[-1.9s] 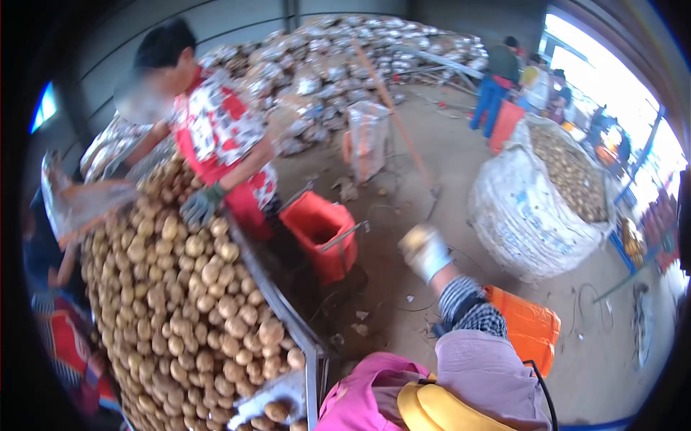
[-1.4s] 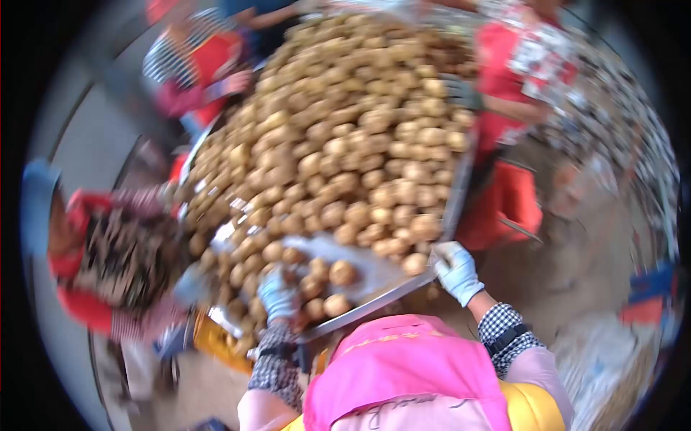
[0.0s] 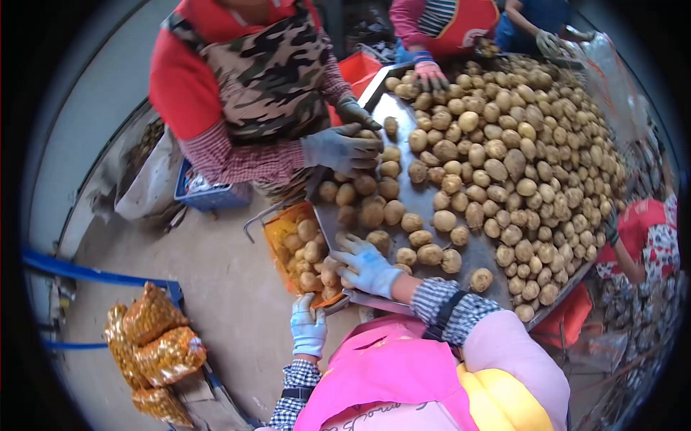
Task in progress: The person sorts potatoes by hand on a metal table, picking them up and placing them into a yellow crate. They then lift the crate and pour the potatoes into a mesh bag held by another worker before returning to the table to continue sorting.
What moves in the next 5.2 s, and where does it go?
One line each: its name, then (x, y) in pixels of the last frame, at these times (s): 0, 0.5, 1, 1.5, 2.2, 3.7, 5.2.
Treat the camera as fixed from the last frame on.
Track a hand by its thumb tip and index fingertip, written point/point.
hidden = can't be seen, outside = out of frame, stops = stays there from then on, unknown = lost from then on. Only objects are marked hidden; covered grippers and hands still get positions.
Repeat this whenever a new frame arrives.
orange mesh bag full of potatoes: (306, 254) (306, 254) (306, 254) (306, 254) (306, 254) (243, 271) (230, 291)
left hand: (320, 310)/(312, 297) (369, 278)/(352, 255) (336, 336)/(317, 329) (351, 338)/(335, 329) (308, 372)/(296, 368) (194, 261)/(189, 255) (219, 283)/(196, 274)
right hand: (347, 271)/(340, 252) (400, 273)/(397, 252) (361, 206)/(358, 185) (389, 291)/(373, 266) (345, 215)/(335, 198) (323, 213)/(319, 195) (323, 211)/(318, 193)

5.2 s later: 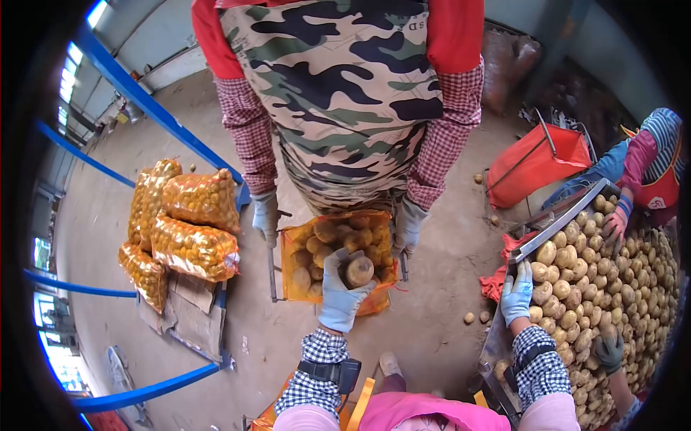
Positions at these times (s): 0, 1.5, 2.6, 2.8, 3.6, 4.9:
orange mesh bag on wire stand: (272, 415) (272, 415) (272, 415) (279, 416) (306, 418) (403, 349)
left hand: (375, 284)/(351, 253) (504, 313)/(505, 305) unknown
right hand: (511, 278)/(521, 260) (510, 324)/(522, 303) unknown

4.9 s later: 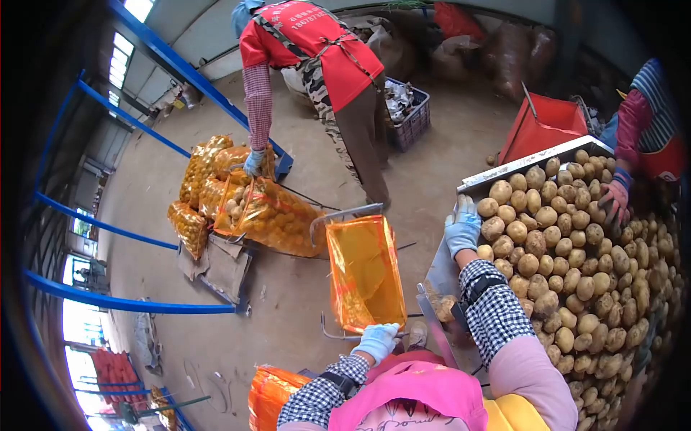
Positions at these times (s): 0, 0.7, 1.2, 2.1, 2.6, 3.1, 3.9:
orange mesh bag on wire stand: (364, 272) (413, 226) (414, 226) (418, 219) (415, 212) stops
left hand: (396, 338)/(395, 328) (405, 299)/(411, 288) (400, 293)/(396, 287) (414, 243)/(410, 229) (532, 297)/(555, 274) (455, 241)/(463, 220) (447, 256)/(451, 231)
right hand: (450, 214)/(462, 194) (452, 212)/(462, 195) (445, 233)/(459, 211) (497, 262)/(503, 251) (565, 330)/(579, 317) (518, 357)/(531, 347) (516, 277)/(520, 272)

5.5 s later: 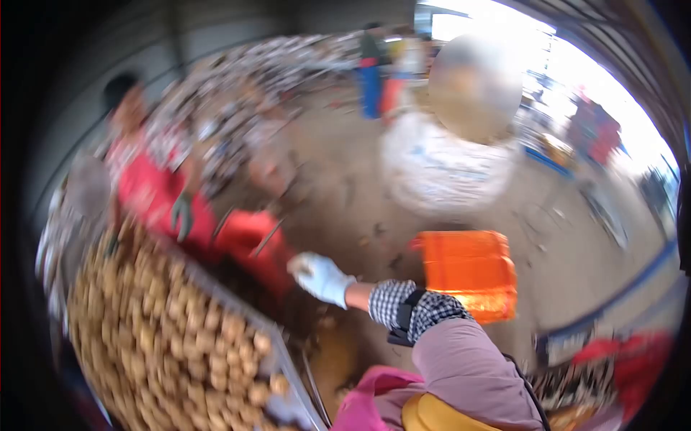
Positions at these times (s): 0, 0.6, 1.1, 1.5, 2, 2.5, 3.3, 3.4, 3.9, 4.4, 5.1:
right hand: (286, 314)/(279, 309) outside outside outside outside outside outside outside outside outside outside

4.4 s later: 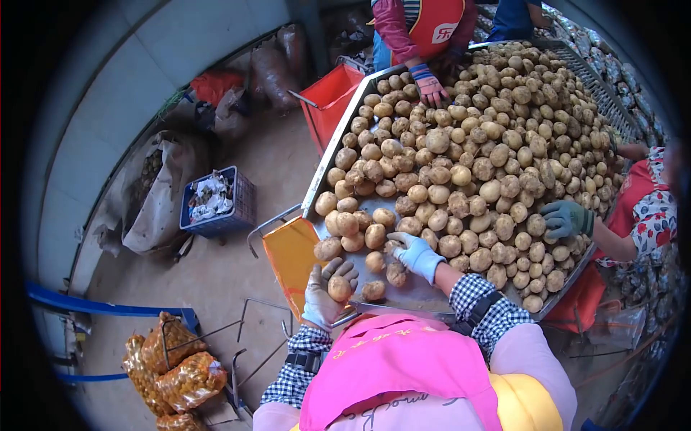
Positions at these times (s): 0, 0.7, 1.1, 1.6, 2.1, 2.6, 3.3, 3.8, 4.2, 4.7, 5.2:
small round potato: (339, 288) (387, 267) (333, 118) hidden hidden hidden hidden hidden hidden hidden hidden
smooth oval potato: hidden hidden hidden hidden hidden hidden (476, 210) (476, 210) (476, 210) (476, 210) (465, 243)
left hand: (314, 264)/(339, 260) (380, 228)/(396, 233) (329, 117)/(333, 122) (144, 194)/(150, 192) (292, 284)/(292, 286) (291, 288)/(292, 287) (295, 295)/(294, 293) (358, 289)/(339, 276) (401, 295)/(404, 270) (385, 274)/(390, 260) (374, 256)/(373, 238)
right hand: (396, 246)/(387, 237) (418, 257)/(416, 238) (428, 254)/(424, 243) (418, 250)/(424, 226) (343, 280)/(332, 260) (343, 227)/(344, 205) (424, 246)/(432, 206) (355, 229)/(352, 205) (411, 208)/(414, 183) (403, 202)/(397, 189) (448, 190)/(452, 185)

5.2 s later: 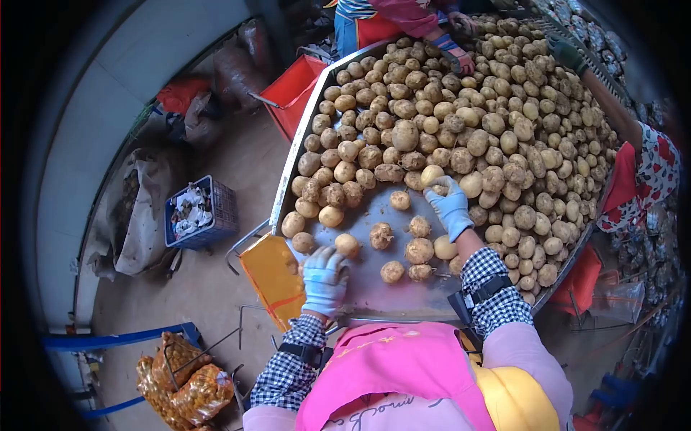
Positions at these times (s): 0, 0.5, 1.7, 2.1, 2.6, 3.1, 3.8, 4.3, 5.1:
handful of potatoes: hidden hidden (360, 271) (358, 285) (338, 327) hidden hidden hidden hidden
smooth oval potato: (445, 247) hidden (434, 283) hidden hidden hidden hidden hidden hidden
large yellow potato: (432, 177) (435, 179) (408, 185) (373, 227) hidden hidden hidden hidden hidden
left hand: (347, 271)/(343, 254) (370, 278)/(374, 252) (352, 247)/(365, 239) (344, 273)/(360, 243) (309, 306)/(338, 305) (149, 260)/(154, 249) (267, 305)/(269, 304) (347, 268)/(334, 248) (359, 255)/(353, 233)
right hand: (422, 191)/(426, 184) (404, 248)/(402, 232) (403, 197)/(405, 179) (370, 245)/(369, 204) (353, 287)/(351, 273) (419, 314)/(436, 268) (366, 221)/(374, 193) (398, 219)/(399, 194) (439, 186)/(441, 176)

